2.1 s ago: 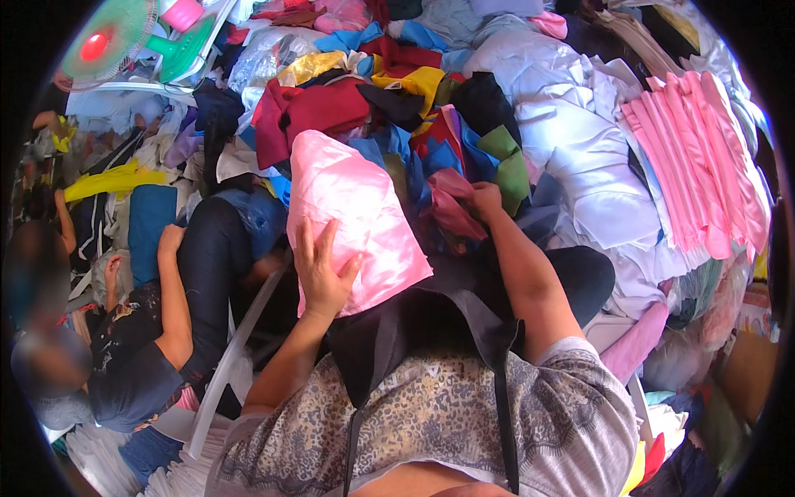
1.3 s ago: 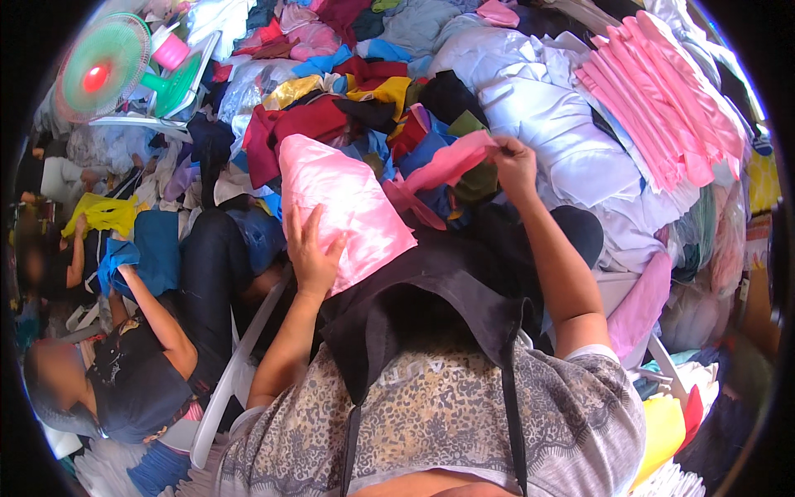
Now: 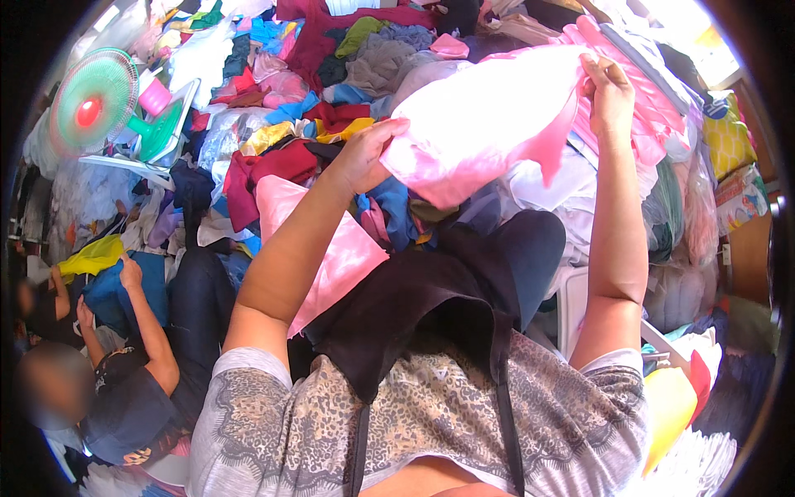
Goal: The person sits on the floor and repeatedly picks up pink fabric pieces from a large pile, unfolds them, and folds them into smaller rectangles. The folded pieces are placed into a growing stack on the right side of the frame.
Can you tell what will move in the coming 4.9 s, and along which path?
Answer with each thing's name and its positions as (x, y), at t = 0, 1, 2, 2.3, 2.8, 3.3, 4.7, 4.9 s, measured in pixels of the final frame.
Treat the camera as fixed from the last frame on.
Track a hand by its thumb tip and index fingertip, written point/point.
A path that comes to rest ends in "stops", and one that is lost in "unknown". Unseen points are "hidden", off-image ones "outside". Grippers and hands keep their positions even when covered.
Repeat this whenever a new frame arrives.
light pink satin cloth: (487, 122) (463, 68) (386, 97) (340, 118) (422, 106) (434, 98) (276, 268) (297, 249)
left hand: (398, 123)/(421, 121) (355, 3)/(362, 1) (257, 35)/(258, 40) (288, 8)/(348, 5) (368, 28)/(399, 21) (400, 21)/(440, 25) (148, 284)/(151, 273) (197, 224)/(207, 231)
right hand: (585, 56)/(584, 60) (597, 57)/(597, 64) (559, 52)/(557, 49) (564, 51)/(616, 21) (399, 84)/(468, 3) (425, 129)/(436, 102) (373, 164)/(370, 153) (331, 152)/(328, 146)

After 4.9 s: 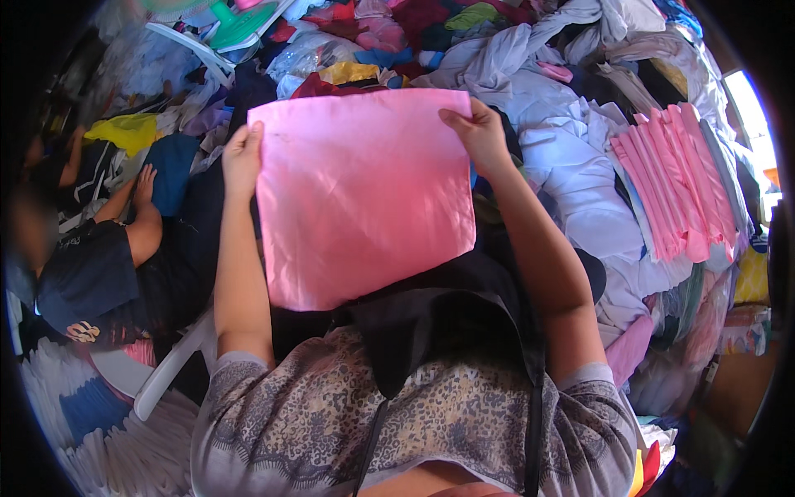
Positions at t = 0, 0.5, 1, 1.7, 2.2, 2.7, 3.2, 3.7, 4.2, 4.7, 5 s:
bright pink cloth: hidden hidden hidden (482, 234) (482, 234) (482, 234) (482, 234) (478, 237) (474, 240) (581, 207) (609, 234)
left hand: (260, 124)/(266, 136) (274, 137)/(283, 138) (372, 208)/(358, 173) (355, 212)/(347, 177) (342, 221)/(334, 187) (346, 213)/(339, 184) (345, 215)/(335, 186) (344, 213)/(336, 183) (344, 217)/(334, 188) (470, 219)/(473, 165) (552, 175)/(554, 165)
right hand: (441, 113)/(439, 106) (428, 147)/(428, 139) (437, 223)/(434, 211) (470, 223)/(479, 204) (476, 215)/(478, 203) (481, 221)/(486, 204) (443, 279)/(447, 284) (453, 274)/(453, 271) (478, 244)/(479, 242) (570, 200)/(563, 197) (632, 224)/(654, 232)

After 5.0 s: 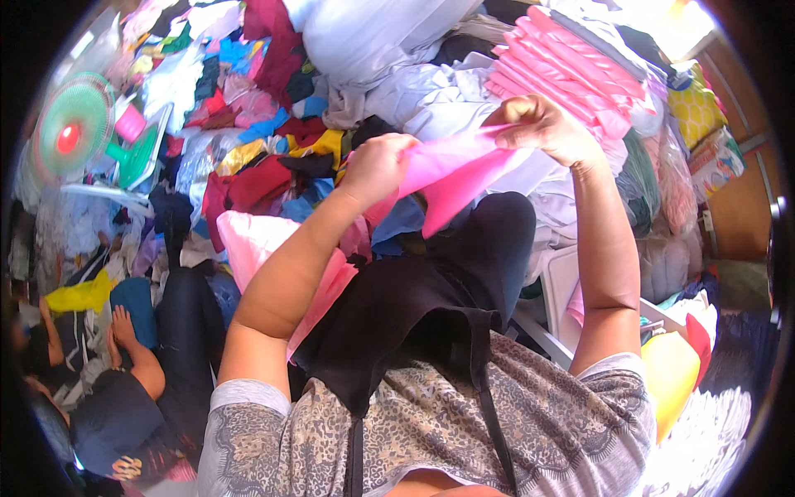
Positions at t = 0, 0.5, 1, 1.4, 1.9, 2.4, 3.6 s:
bright pink cloth: (453, 171) (542, 116) (539, 207) (517, 235) (583, 263) (531, 228) (487, 214)
dusty pink cloth: (355, 236) (355, 236) (355, 236) (355, 236) hidden hidden (361, 209)
left hand: (415, 152)/(415, 143) (436, 73)/(442, 67) (438, 231)/(451, 234) (426, 271)/(430, 266) (470, 174)/(473, 126) (470, 142)/(465, 124) (366, 196)/(364, 199)
right hand: (500, 146)/(526, 138) (625, 114)/(640, 121) (599, 275)/(613, 269) (571, 298)/(581, 291) (698, 351)/(705, 330) (604, 215)/(607, 216) (498, 218)/(499, 204)

